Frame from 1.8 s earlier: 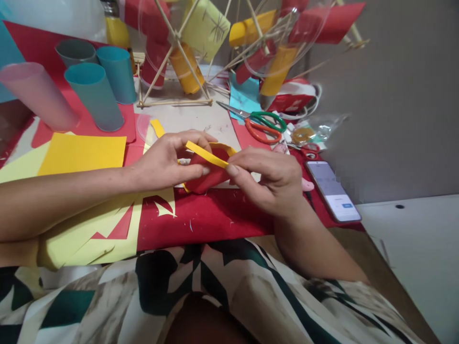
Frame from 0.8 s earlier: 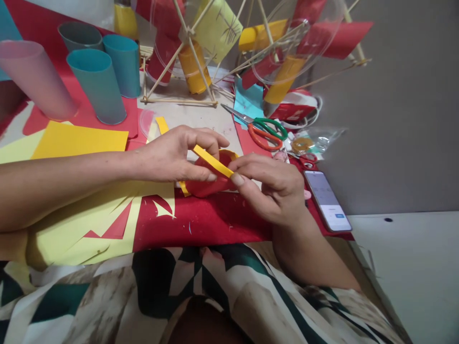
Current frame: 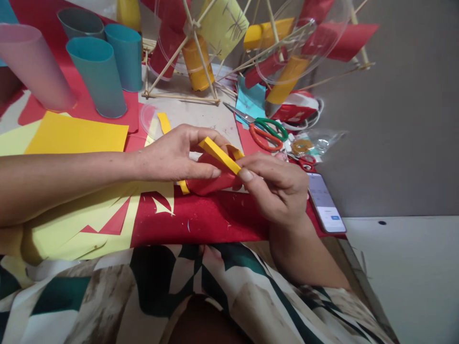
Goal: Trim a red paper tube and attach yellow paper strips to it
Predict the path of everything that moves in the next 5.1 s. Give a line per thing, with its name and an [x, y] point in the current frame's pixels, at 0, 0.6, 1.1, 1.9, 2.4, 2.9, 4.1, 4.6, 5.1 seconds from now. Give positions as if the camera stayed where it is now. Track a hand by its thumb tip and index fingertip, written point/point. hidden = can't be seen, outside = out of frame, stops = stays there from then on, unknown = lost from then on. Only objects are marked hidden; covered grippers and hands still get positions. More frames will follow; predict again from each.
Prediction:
red paper tube with yellow rim strip: [212, 174] [214, 174] [214, 174] [218, 175] [219, 172] [219, 170] [225, 171] [227, 167] [228, 171]
left hand: [219, 174]/[227, 164] [219, 176]/[212, 174] [225, 172]/[236, 165] [223, 161]/[235, 159] [217, 159]/[224, 163] [218, 158]/[229, 161] [205, 170]/[218, 173] [222, 176]/[222, 175] [220, 175]/[224, 179]
right hand: [239, 175]/[237, 187] [238, 175]/[238, 189] [237, 176]/[236, 189] [230, 181]/[228, 182] [230, 182]/[242, 136] [229, 181]/[235, 137] [230, 185]/[230, 176] [237, 180]/[228, 183] [240, 185]/[238, 186]

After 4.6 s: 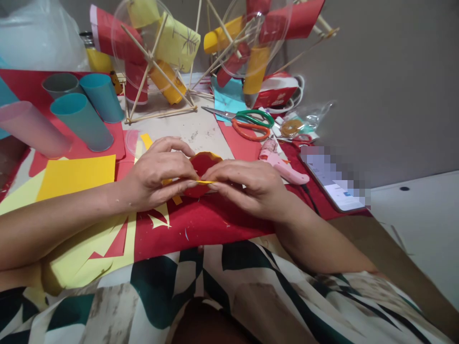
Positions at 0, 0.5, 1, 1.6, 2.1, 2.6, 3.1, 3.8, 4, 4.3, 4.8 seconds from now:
red paper tube with yellow rim strip: [200, 177] [202, 180] [206, 181] [200, 177] [189, 182] [188, 183] stops
left hand: [197, 186]/[197, 185] [195, 185]/[201, 188] [192, 190]/[202, 195] [202, 196]/[205, 184] [194, 187]/[213, 168] [190, 181]/[209, 156] [192, 182]/[208, 162] [197, 184]/[204, 186] [196, 182]/[198, 183] [195, 188]/[193, 190] [188, 189]/[191, 184]
right hand: [212, 187]/[206, 191] [214, 192]/[214, 193] [215, 194]/[217, 198] [214, 187]/[209, 192] [212, 179]/[216, 184] [212, 177]/[216, 186] [213, 179]/[217, 190] [208, 190]/[211, 197] [203, 188]/[204, 191] [202, 188]/[204, 192] [201, 185]/[204, 185]

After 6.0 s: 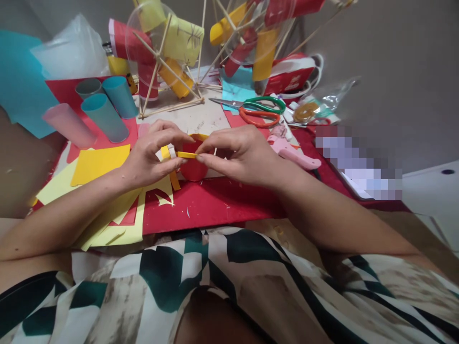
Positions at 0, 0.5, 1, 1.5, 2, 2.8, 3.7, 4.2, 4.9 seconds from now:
red paper tube with yellow rim strip: [193, 161] [190, 161] [188, 162] [187, 164] [189, 163] [196, 168] [190, 176] [191, 177] [182, 122]
left hand: [190, 162]/[192, 145] [192, 162]/[194, 154] [189, 158]/[187, 160] [190, 161]/[192, 164] [193, 167]/[190, 169] [188, 179]/[189, 179] [181, 155]/[184, 161] [179, 152]/[179, 156] [161, 97]/[158, 108]
right hand: [199, 158]/[199, 162] [200, 160]/[204, 166] [197, 160]/[197, 158] [200, 161]/[206, 168] [198, 165]/[205, 170] [202, 142]/[202, 151] [191, 159]/[194, 162] [197, 161]/[200, 163] [186, 118]/[189, 94]

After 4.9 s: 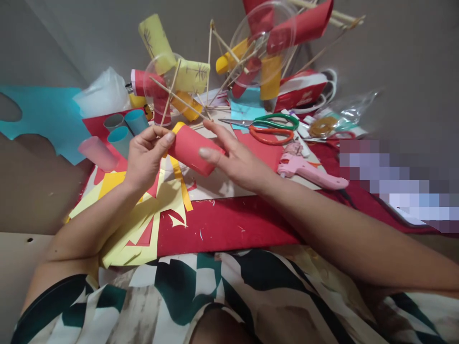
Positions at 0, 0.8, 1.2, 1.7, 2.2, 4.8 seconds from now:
red paper tube with yellow rim strip: [194, 150] [198, 151] [200, 150] [198, 151] [200, 151] [193, 169]
left hand: [174, 132]/[172, 139] [172, 136]/[182, 144] [186, 153]/[178, 133] [173, 148]/[179, 137] [171, 147]/[177, 137] [188, 156]/[183, 143]
right hand: [196, 150]/[199, 124] [198, 155]/[198, 134] [198, 152]/[197, 135] [199, 151]/[196, 139] [199, 152]/[196, 141] [211, 133]/[205, 113]

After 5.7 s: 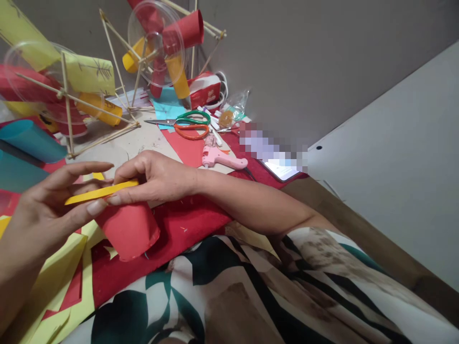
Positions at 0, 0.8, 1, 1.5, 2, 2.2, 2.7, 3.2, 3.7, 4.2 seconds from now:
red paper tube with yellow rim strip: [126, 222] [131, 205] [132, 205] [135, 205] [119, 214] [119, 212] [122, 209] [124, 210] [126, 214] [126, 214]
left hand: [114, 201]/[107, 167] [118, 202]/[105, 159] [120, 204]/[108, 161] [127, 206]/[112, 164] [124, 207]/[107, 164] [123, 207]/[104, 163] [121, 206]/[100, 162] [123, 205]/[107, 167] [121, 205]/[120, 188] [124, 208]/[123, 195]
right hand: [106, 205]/[128, 203] [110, 186]/[117, 197] [113, 189]/[125, 200] [117, 187]/[136, 197] [116, 192]/[129, 202] [113, 189]/[120, 198] [120, 185]/[133, 194] [124, 185]/[142, 195] [127, 190]/[145, 198] [125, 195]/[138, 202]

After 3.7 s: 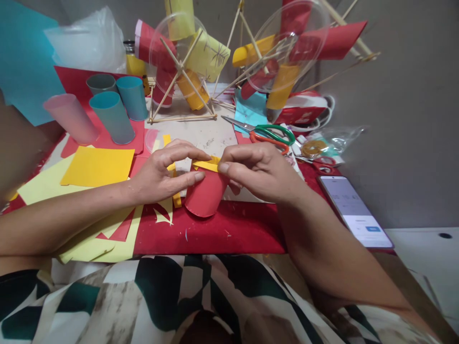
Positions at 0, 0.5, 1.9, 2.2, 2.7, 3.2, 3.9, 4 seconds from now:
red paper tube with yellow rim strip: [206, 188] [205, 189] [199, 197] [199, 195] [206, 183] [210, 184] [213, 180] [215, 181]
left hand: [204, 178]/[210, 162] [205, 182]/[208, 169] [204, 176]/[204, 175] [204, 170]/[202, 169] [201, 182]/[200, 179] [207, 182]/[199, 182] [207, 184]/[204, 181] [208, 181]/[206, 181]
right hand: [219, 167]/[236, 183] [215, 171]/[225, 184] [214, 185]/[220, 182] [220, 176]/[213, 168] [215, 179]/[217, 182] [220, 185]/[217, 183] [220, 180]/[225, 182] [222, 180]/[226, 181]

